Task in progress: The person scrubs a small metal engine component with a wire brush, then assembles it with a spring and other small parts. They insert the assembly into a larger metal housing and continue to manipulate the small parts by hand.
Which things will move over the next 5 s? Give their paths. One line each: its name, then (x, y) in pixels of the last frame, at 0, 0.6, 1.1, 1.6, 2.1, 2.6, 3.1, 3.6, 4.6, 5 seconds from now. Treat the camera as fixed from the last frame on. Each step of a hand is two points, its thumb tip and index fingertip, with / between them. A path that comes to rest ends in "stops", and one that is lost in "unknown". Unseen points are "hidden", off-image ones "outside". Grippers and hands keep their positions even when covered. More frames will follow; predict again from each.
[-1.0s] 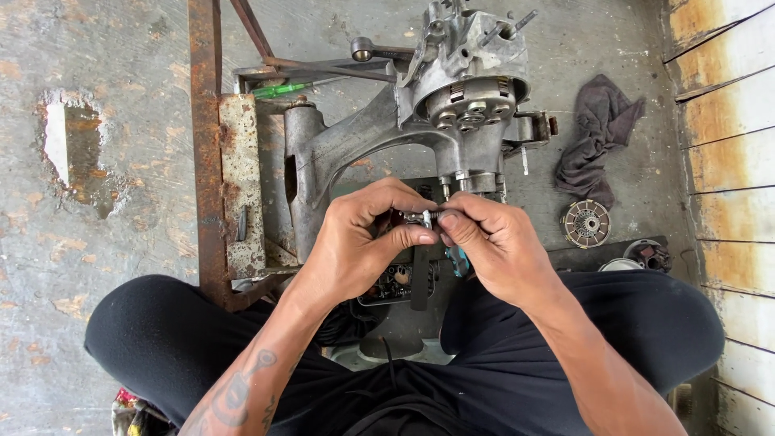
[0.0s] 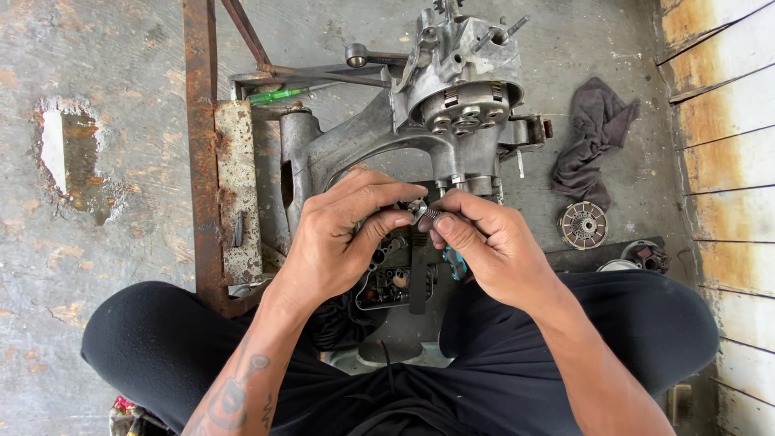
left hand: (409, 214)/(421, 191) (412, 239)/(425, 205) (413, 233)/(418, 211) (414, 237)/(417, 221) (418, 231)/(420, 207) (426, 227)/(436, 215) (438, 227)/(446, 210) (435, 227)/(443, 208) (419, 228)/(425, 189) (420, 234)/(414, 212)
right hand: (440, 216)/(428, 239) (443, 228)/(416, 249) (437, 228)/(424, 236) (439, 232)/(422, 252) (441, 226)/(431, 244) (438, 218)/(431, 245) (436, 214)/(426, 237) (440, 214)/(429, 243) (433, 229)/(417, 233) (431, 237)/(420, 242)

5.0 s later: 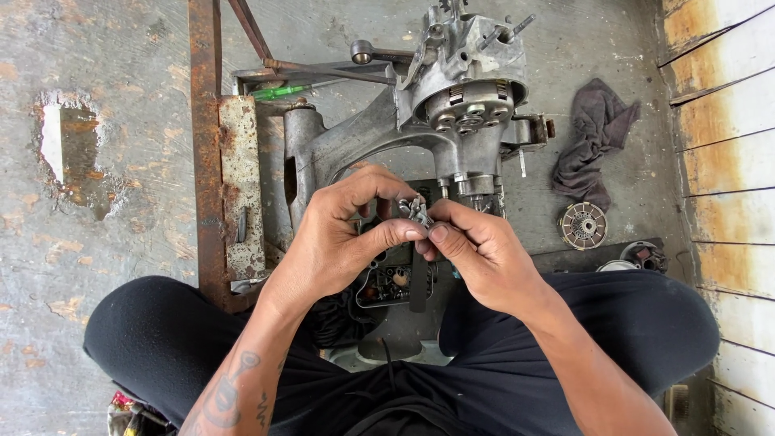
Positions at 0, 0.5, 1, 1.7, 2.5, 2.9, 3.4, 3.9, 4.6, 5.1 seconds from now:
small metal lever assembly with spring: (417, 212) (423, 213) (413, 211) (419, 192) (417, 205) (420, 201) (423, 202) (424, 205) (419, 205) (416, 191)
left hand: (420, 231)/(414, 208) (413, 236)/(414, 211) (414, 234)/(413, 218) (418, 213)/(414, 167) (412, 213)/(417, 210) (414, 213)/(418, 210) (413, 217)/(417, 214) (418, 217)/(419, 214) (410, 206)/(412, 196) (407, 204)/(411, 171)
right hand: (430, 234)/(419, 239) (424, 238)/(414, 243) (416, 234)/(428, 239) (418, 221)/(426, 220) (404, 230)/(428, 204) (407, 222)/(429, 206) (407, 227)/(426, 209) (410, 226)/(432, 211) (403, 231)/(428, 200) (420, 216)/(435, 198)

